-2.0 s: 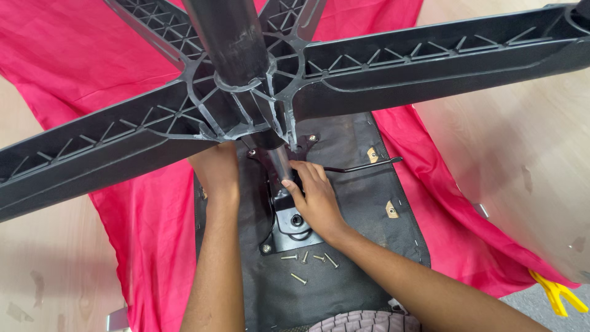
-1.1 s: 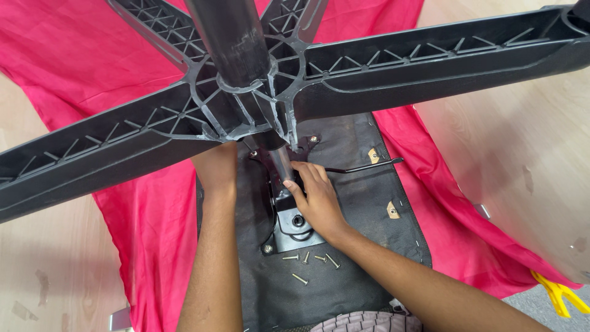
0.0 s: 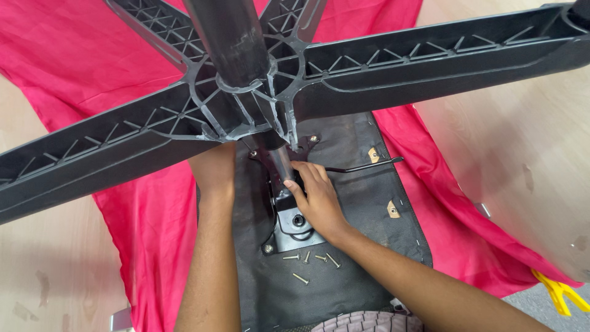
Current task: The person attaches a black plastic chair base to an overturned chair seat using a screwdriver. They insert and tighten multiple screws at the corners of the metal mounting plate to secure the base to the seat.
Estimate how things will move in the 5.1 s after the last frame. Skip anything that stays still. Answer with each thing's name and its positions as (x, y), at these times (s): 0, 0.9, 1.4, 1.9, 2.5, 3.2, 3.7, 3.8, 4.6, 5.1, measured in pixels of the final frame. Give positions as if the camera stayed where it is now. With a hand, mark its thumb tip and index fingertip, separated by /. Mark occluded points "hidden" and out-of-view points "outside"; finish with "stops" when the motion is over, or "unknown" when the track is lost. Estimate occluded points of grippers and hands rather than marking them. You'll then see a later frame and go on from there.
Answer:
black-handled screwdriver: hidden hidden hidden hidden (217, 150) (239, 237) (266, 249) (267, 249) (266, 255) (269, 256)
silver screw: (333, 260) (333, 260) (333, 260) (333, 260) (333, 260) (333, 260) (329, 256) (329, 254) (347, 230) (411, 216)
left hand: (227, 121)/(222, 121) (226, 122)/(223, 123) (221, 131)/(217, 132) (206, 131)/(203, 133) (169, 147)/(168, 148) (204, 199)/(211, 195) (253, 212)/(239, 202) (255, 214)/(239, 201) (259, 223)/(243, 202) (261, 225)/(243, 204)
right hand: (286, 181)/(293, 164) (286, 181)/(292, 163) (286, 181)/(293, 164) (287, 180)/(293, 163) (312, 173)/(310, 158) (315, 244)/(322, 231) (330, 261)/(341, 253) (331, 259)/(343, 252) (349, 233)/(353, 227) (405, 219)/(402, 209)

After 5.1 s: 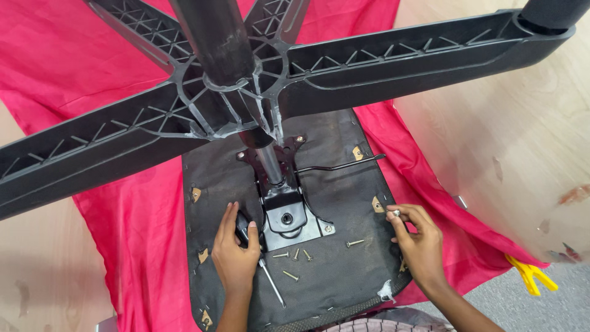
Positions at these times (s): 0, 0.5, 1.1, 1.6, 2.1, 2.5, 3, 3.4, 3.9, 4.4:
black-handled screwdriver: (259, 255) (257, 254) (256, 251) (255, 250) (255, 251) (248, 249) (247, 248) (246, 248) (311, 236) (436, 215)
silver screw: (395, 213) (417, 256) (410, 270) (409, 268) (408, 270) (408, 268) (407, 270) (409, 274) stops
left hand: (252, 225)/(234, 204) (251, 230)/(229, 207) (251, 231)/(233, 210) (250, 232)/(234, 211) (252, 232)/(236, 211) (251, 231)/(236, 210) (249, 232)/(235, 212) (250, 229)/(227, 208) (325, 237)/(311, 222) (425, 248)/(394, 204)
right hand: (390, 216)/(387, 207) (415, 260)/(415, 252) (415, 276)/(410, 265) (415, 274)/(407, 261) (415, 277)/(405, 264) (402, 273)/(406, 258) (409, 274)/(407, 260) (402, 277)/(402, 248) (373, 239)/(364, 199) (460, 189)/(477, 175)

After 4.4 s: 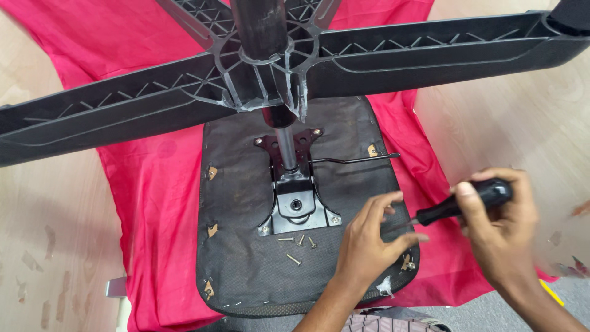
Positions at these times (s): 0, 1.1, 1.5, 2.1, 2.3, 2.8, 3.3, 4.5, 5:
black-handled screwdriver: (438, 212) (451, 243) (448, 248) (452, 255) (451, 259) (449, 249) (449, 249) (441, 254) (440, 252)
left hand: (424, 242)/(397, 198) (406, 274)/(413, 260) (413, 273)/(414, 258) (414, 272)/(417, 257) (413, 272)/(418, 258) (412, 272)/(416, 257) (412, 273)/(416, 257) (412, 274)/(416, 258) (413, 279)/(417, 257)
right hand: (463, 188)/(480, 176) (462, 212)/(482, 205) (453, 226)/(479, 217) (465, 244)/(475, 232) (464, 243)/(474, 232) (468, 231)/(474, 221) (467, 229)/(474, 219) (454, 251)/(453, 228) (464, 248)/(461, 231)

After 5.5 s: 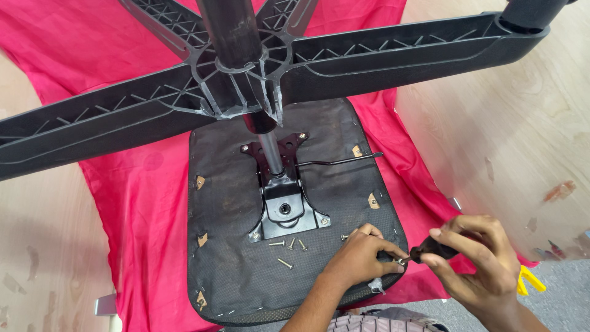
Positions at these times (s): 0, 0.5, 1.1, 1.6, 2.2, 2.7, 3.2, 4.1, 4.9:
right hand: (420, 249)/(439, 223) (449, 245)/(441, 228) (446, 245)/(440, 227) (437, 243)/(443, 223) (449, 248)/(438, 228) (417, 247)/(432, 222) (446, 253)/(438, 233) (417, 246)/(429, 223) (444, 256)/(435, 230)

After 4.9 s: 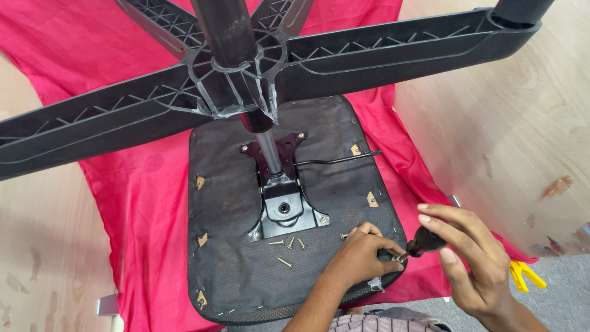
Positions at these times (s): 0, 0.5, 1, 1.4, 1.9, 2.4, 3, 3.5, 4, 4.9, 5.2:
right hand: (440, 251)/(430, 225) (416, 241)/(427, 219) (439, 245)/(433, 222) (436, 237)/(434, 217) (432, 246)/(429, 223) (428, 238)/(432, 219) (441, 247)/(430, 222) (413, 236)/(428, 211) (444, 241)/(432, 219) (419, 238)/(429, 213) (418, 241)/(430, 218)

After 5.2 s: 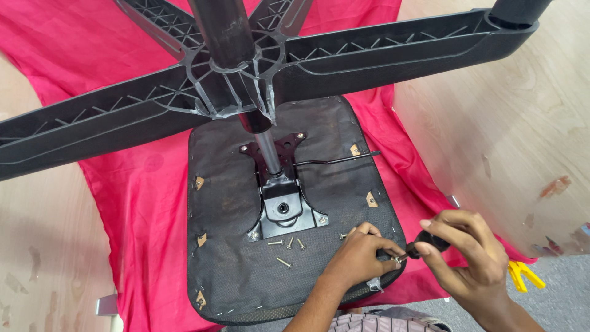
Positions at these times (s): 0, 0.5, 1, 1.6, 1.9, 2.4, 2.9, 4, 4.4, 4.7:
right hand: (417, 240)/(430, 217) (443, 245)/(430, 220) (428, 239)/(437, 219) (439, 239)/(432, 221) (439, 243)/(429, 220) (420, 235)/(423, 214) (438, 246)/(430, 226) (439, 245)/(433, 228) (426, 240)/(428, 223) (438, 239)/(430, 219)

